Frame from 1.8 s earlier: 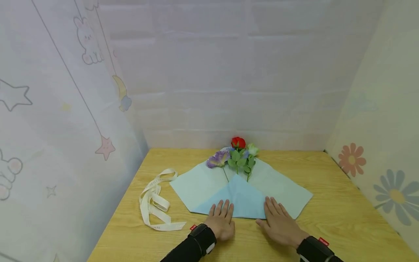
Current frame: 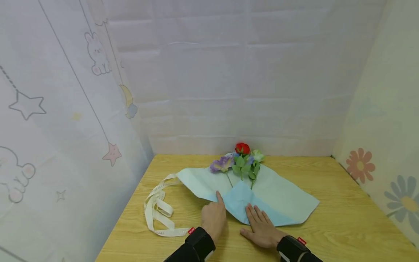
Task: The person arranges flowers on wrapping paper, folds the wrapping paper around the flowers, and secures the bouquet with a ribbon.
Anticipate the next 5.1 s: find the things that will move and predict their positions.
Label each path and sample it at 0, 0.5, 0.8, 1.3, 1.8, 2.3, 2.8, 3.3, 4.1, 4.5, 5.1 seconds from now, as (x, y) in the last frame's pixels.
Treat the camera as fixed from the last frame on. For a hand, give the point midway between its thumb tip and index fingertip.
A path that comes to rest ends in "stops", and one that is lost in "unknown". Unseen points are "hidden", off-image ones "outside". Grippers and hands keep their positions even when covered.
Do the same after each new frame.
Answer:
light blue wrapping paper with flowers: (245, 194) (254, 192) stops
left hand: (223, 201) (251, 203) (259, 212) (257, 216) (252, 215) (246, 213) (237, 187) (230, 171) (239, 195) (244, 213) (250, 210)

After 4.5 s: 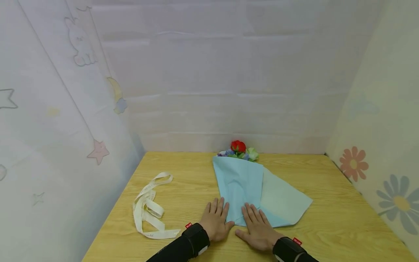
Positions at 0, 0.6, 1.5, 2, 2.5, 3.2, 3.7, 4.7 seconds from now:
light blue wrapping paper with flowers: (247, 191) (247, 191) (248, 191) (249, 192) (244, 189) (238, 185) (232, 186) (230, 186)
left hand: (236, 213) (243, 210) (246, 212) (246, 212) (246, 212) (244, 217) (241, 219) (233, 213)
right hand: (244, 220) (248, 218) (269, 231) (299, 194) unknown

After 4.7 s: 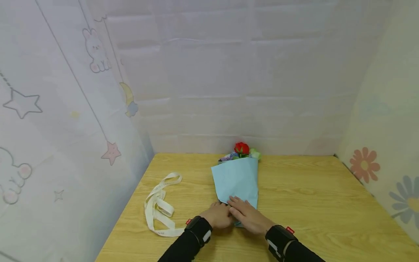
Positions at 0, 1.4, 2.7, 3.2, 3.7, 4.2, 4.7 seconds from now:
left hand: (242, 213) (220, 194) (241, 202) stops
right hand: (234, 206) (238, 207) (244, 195) (250, 184) (257, 173) (256, 175) (252, 198)

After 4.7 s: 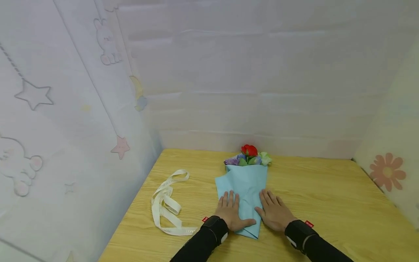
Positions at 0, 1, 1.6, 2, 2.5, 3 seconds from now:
light blue wrapping paper with flowers: (245, 194) (246, 194) (263, 196) (278, 197) (297, 199) (297, 197)
left hand: (250, 207) (243, 212) (263, 219) (279, 222) (294, 226) (260, 211)
right hand: (262, 201) (264, 218) (279, 216) (287, 215) (299, 220) (293, 216)

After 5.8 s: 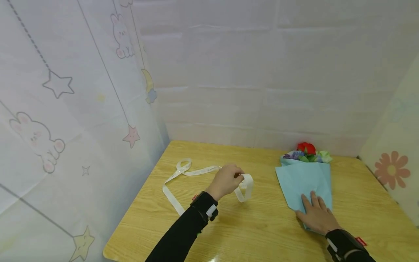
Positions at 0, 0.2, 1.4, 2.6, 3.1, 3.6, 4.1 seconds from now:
cream ribbon: (208, 170) (210, 169) (229, 174) (262, 190) (260, 186) (257, 202) (257, 203)
left hand: (249, 177) (253, 182) (278, 195) (184, 185) (164, 172) (151, 181) (185, 185)
right hand: (305, 203) (305, 204) (286, 193) (355, 196) (374, 204) (383, 216) (351, 214)

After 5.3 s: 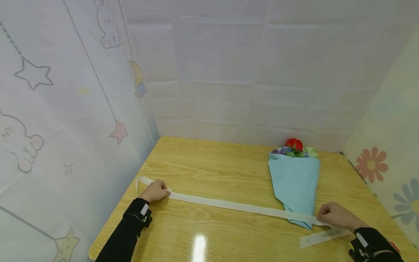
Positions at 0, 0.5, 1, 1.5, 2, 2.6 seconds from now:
light blue wrapping paper with flowers: (295, 183) (294, 183) (291, 180) (289, 177) (283, 175) (269, 168)
left hand: (172, 194) (185, 181) (222, 185) (235, 190) (265, 183) (260, 164)
right hand: (324, 220) (314, 201) unknown

